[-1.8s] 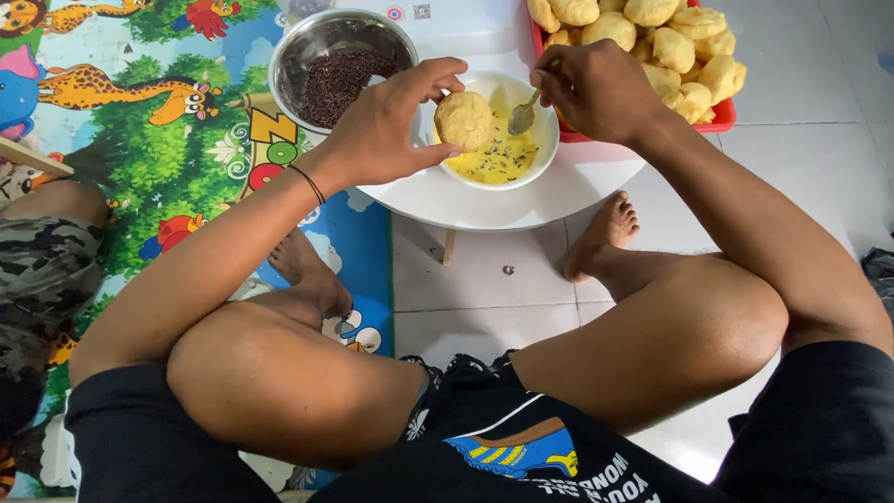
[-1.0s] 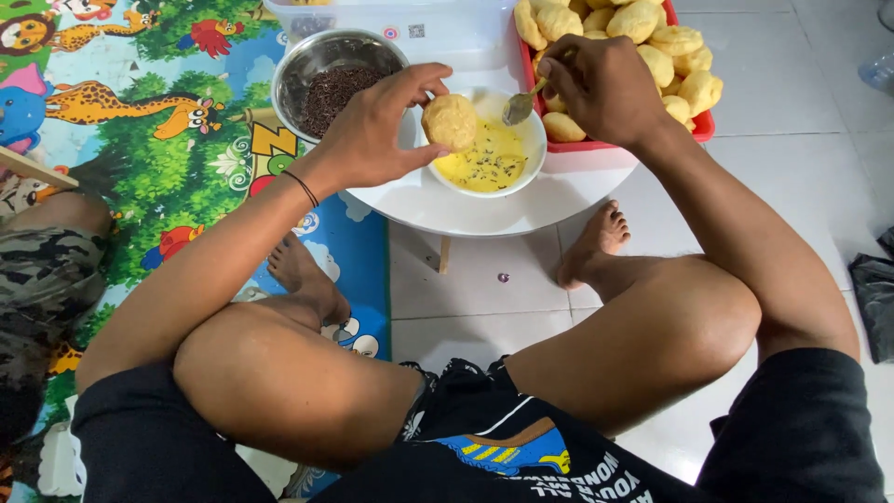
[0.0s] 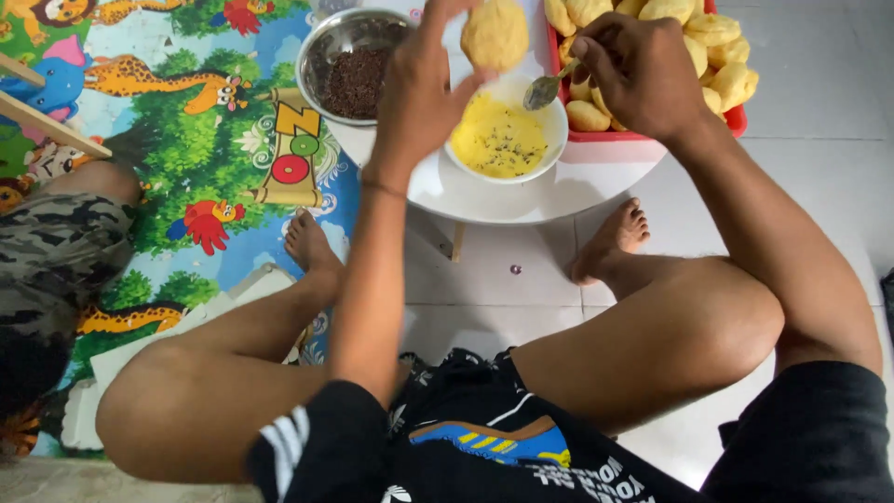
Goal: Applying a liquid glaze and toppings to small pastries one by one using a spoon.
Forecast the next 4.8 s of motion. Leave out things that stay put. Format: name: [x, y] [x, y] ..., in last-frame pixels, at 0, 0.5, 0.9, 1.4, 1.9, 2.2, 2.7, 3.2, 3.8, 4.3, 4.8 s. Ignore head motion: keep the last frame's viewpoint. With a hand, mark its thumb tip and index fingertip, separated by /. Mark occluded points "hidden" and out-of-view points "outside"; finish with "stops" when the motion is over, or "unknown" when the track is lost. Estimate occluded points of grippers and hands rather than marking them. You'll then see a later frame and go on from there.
round yellow pastry: [494, 35] [472, 108] [481, 112] stops
metal spoon: [548, 87] [545, 58] [530, 67] [509, 79] [515, 81] [527, 65] [526, 105] [531, 117] stops
left hand: [487, 72]/[472, 2] [488, 138]/[438, 98] [500, 139]/[442, 103] stops
right hand: [578, 43]/[582, 48] outside/[598, 22] unknown

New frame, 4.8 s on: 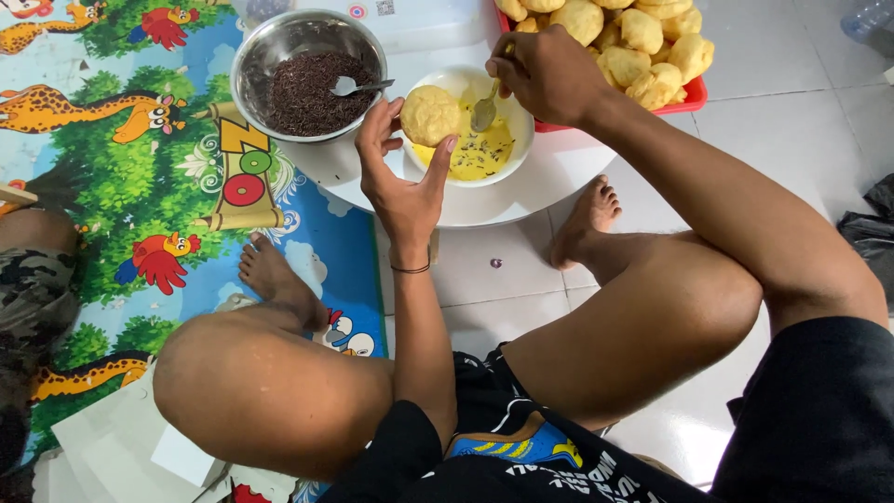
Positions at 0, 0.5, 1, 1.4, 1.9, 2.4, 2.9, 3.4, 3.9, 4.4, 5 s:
metal spoon: [486, 109] [494, 69] [478, 65] [476, 60] [473, 70] [472, 70] [479, 52] [472, 66] [466, 54] [468, 50] [468, 62]
right hand: [496, 60]/[499, 68] [522, 16]/[521, 23] outside/[522, 15] outside/[521, 15] outside/[520, 12] outside/[516, 24] outside/[533, 6] [529, 8]/[519, 20] [526, 10]/[514, 17] [523, 4]/[518, 14] [528, 3]/[517, 8]

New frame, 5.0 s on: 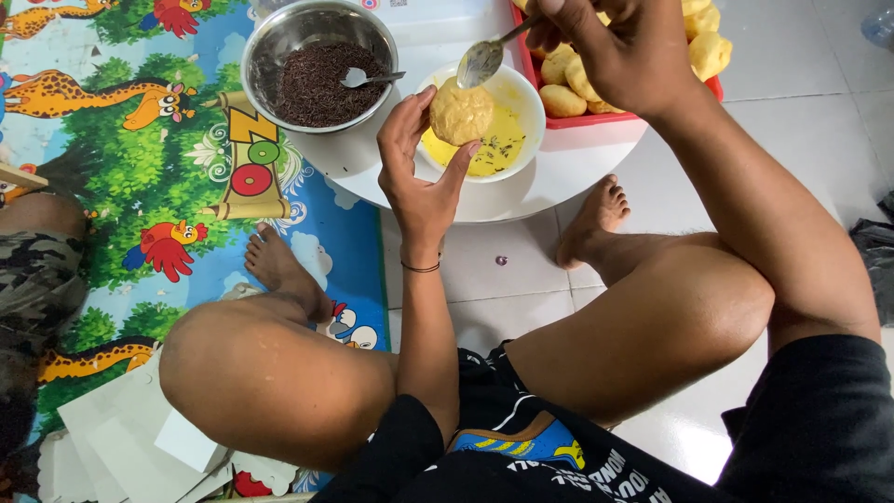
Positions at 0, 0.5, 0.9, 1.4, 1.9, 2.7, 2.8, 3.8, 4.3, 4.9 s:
metal spoon: [487, 57] [488, 57] [486, 60] [490, 59] [492, 58] [495, 86] [494, 93] [497, 107] stops
right hand: outside/[540, 3] outside/[539, 13] [539, 3]/[535, 17] [544, 1]/[537, 17] [545, 2]/[536, 17] [506, 51]/[509, 55] [505, 55]/[508, 61] [502, 71]/[508, 75] stops

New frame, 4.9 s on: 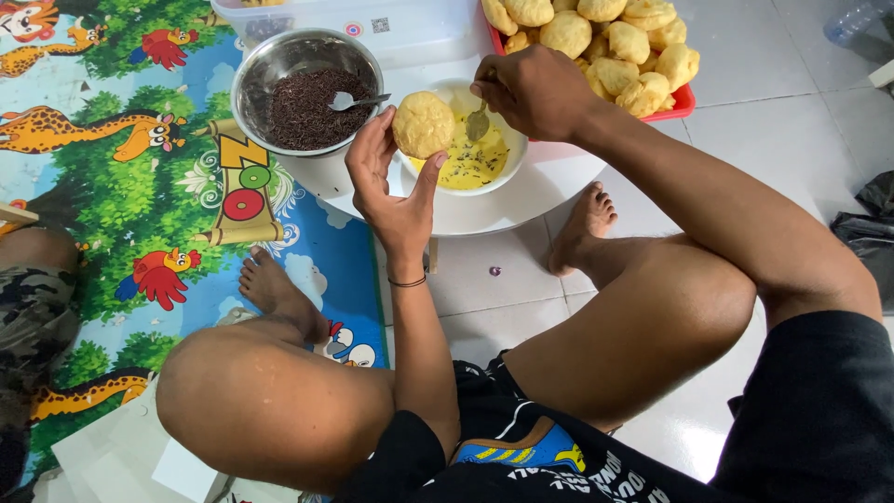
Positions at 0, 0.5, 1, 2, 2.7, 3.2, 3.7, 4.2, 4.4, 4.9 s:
metal spoon: [478, 120] [480, 120] [481, 111] [490, 90] [489, 56] [467, 93] [468, 79] [463, 92] [455, 109] [443, 109]
right hand: [482, 86]/[489, 87] [481, 87]/[490, 88] [486, 74]/[492, 75] [504, 50]/[504, 52] outside/[549, 10] [524, 21]/[511, 30] [529, 14]/[519, 23] [514, 31]/[506, 37] [486, 54]/[484, 65] [480, 74]/[478, 72]

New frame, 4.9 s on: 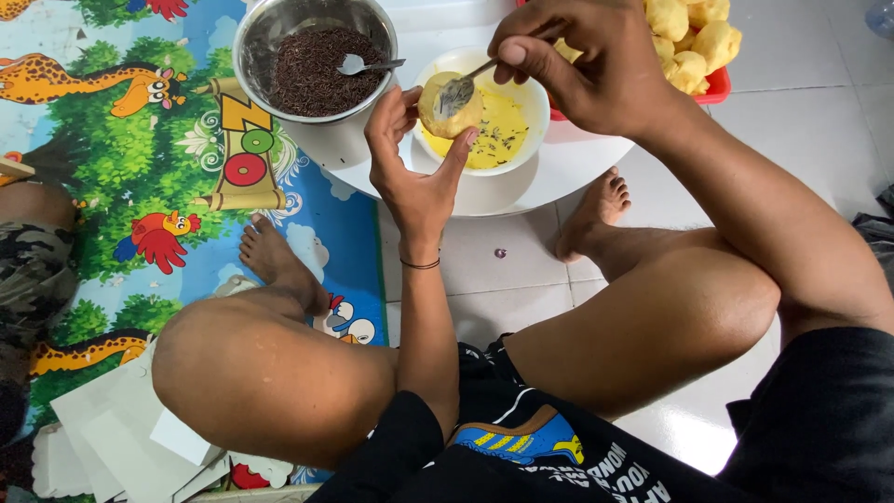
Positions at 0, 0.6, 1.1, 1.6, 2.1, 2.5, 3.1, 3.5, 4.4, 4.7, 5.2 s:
metal spoon: [464, 89] [457, 91] [451, 82] [451, 92] [467, 75] [469, 79] [475, 69] [478, 62] [466, 92] [474, 63] [478, 71]
right hand: [507, 52]/[505, 50] [488, 76]/[496, 73] [488, 78]/[491, 73] [490, 82]/[494, 81] [504, 47]/[508, 49] [509, 47]/[514, 50] [522, 20]/[520, 26] [510, 31]/[516, 25] [502, 63]/[507, 60] [506, 26]/[512, 32] [508, 43]/[517, 39]

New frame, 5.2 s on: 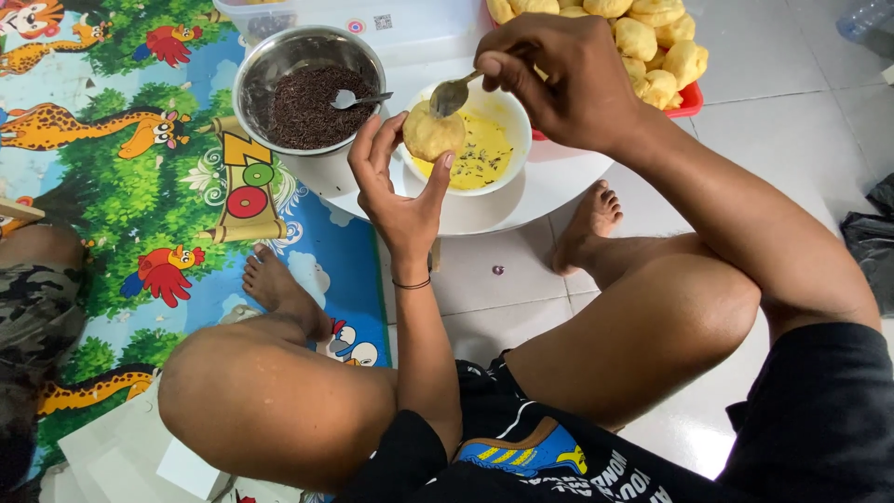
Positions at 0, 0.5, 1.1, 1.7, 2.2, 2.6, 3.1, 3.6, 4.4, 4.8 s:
metal spoon: [455, 92] [460, 85] [459, 82] [465, 98] [466, 102] [467, 97] [482, 73] [471, 103] [475, 78] [473, 104]
left hand: [451, 156]/[378, 119] [450, 157]/[380, 119] [443, 155]/[376, 117] [442, 162]/[375, 124] [440, 168]/[375, 124] [440, 171]/[374, 127] [441, 169]/[373, 123] [436, 167]/[370, 124] [441, 172]/[377, 122] [443, 172]/[378, 123]
right hand: [481, 66]/[490, 61] [489, 53]/[495, 57] [502, 39]/[501, 38] [517, 12]/[511, 49] [515, 13]/[511, 50] [523, 7]/[514, 41] outside/[539, 7] [517, 48]/[520, 56] [531, 22]/[535, 26] [522, 47]/[523, 52]

